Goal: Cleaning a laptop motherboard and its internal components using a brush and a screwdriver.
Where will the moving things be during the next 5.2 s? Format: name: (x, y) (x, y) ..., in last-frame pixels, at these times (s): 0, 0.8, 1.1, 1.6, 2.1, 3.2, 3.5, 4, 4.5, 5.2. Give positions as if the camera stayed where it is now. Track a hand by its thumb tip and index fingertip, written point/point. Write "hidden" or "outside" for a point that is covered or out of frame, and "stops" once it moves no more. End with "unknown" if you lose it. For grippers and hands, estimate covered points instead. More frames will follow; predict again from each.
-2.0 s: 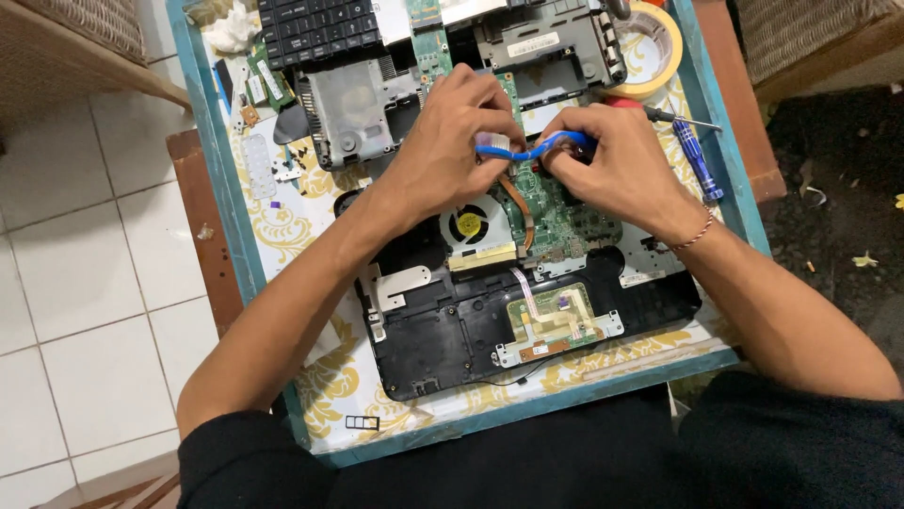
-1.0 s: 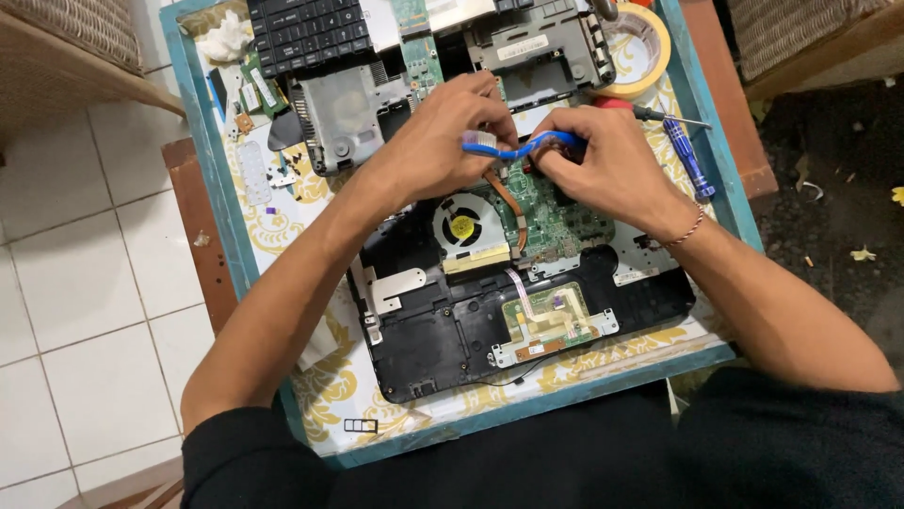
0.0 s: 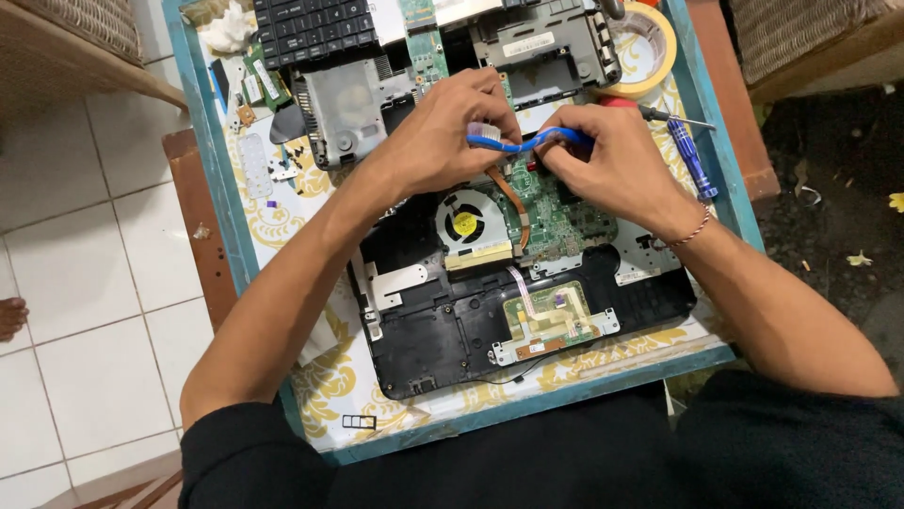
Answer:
left hand: (517, 154)/(508, 150) (514, 162)/(505, 151) (502, 163)/(504, 142) (491, 158)/(501, 134) (508, 155)/(505, 136) (511, 152)/(506, 133) (510, 152)/(503, 130) (511, 149)/(503, 133) (510, 149)/(502, 136) (506, 144)/(496, 137)
right hand: (548, 146)/(540, 156) (542, 150)/(537, 160) (542, 147)/(550, 163) (549, 149)/(543, 138) (547, 142)/(538, 131) (553, 145)/(541, 122) (550, 143)/(538, 122) stops

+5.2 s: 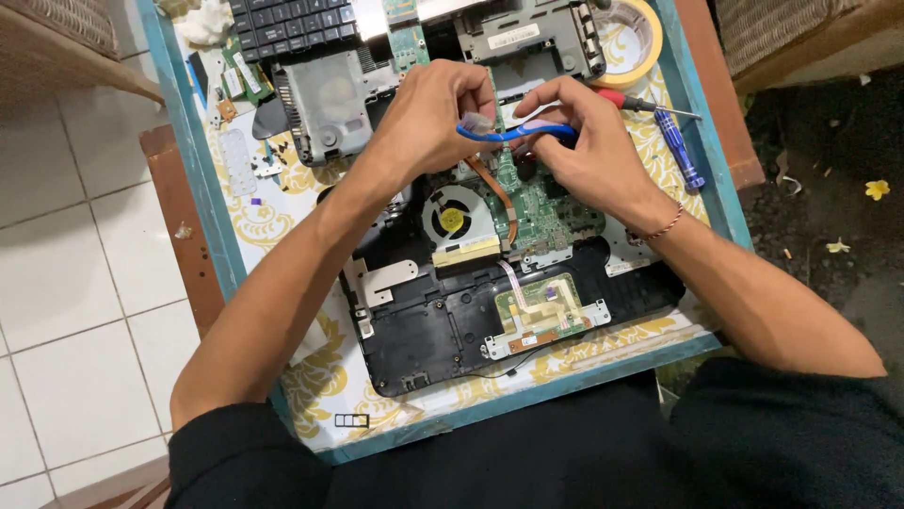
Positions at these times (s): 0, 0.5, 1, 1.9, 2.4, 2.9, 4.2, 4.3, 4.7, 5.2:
blue toothbrush: (517, 131) (516, 133) (515, 134) (513, 135) (518, 128) (508, 158) (506, 165) (508, 167) (500, 171) (494, 158)
right hand: (541, 138)/(522, 116) (538, 136)/(519, 115) (538, 138)/(519, 114) (537, 138)/(516, 113) (546, 126)/(527, 104) (513, 161)/(518, 145) (508, 155)/(512, 147) (507, 152)/(511, 145) (526, 166)/(510, 148) (502, 164)/(503, 139)

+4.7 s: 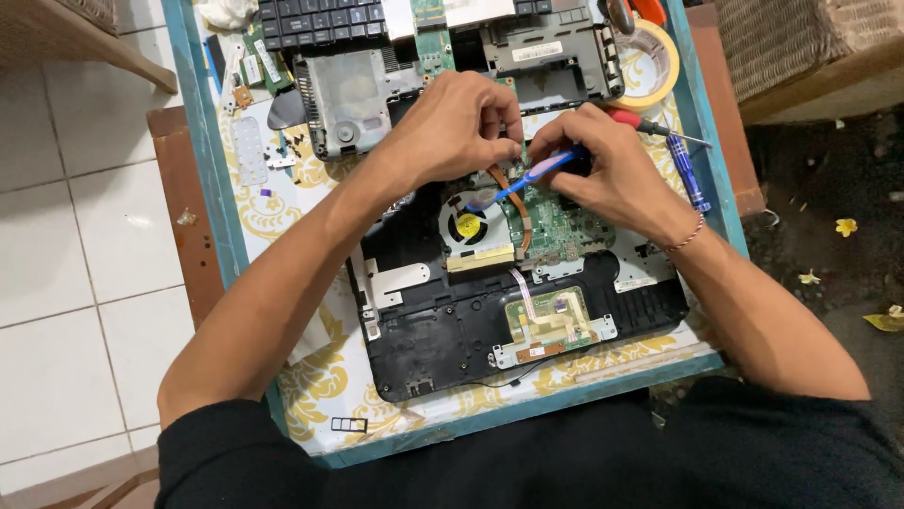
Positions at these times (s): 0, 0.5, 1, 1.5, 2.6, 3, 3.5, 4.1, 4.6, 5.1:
blue toothbrush: (523, 181) (519, 168) (524, 168) (532, 160) (520, 170) (519, 169) stops
right hand: (549, 178)/(536, 159) (527, 174)/(531, 150) (530, 171)/(539, 146) (547, 162)/(539, 144) (537, 171)/(535, 150) (534, 168)/(535, 147) (527, 167)/(539, 150) (534, 173)/(535, 148) (524, 174)/(534, 147) (520, 173)/(539, 144)

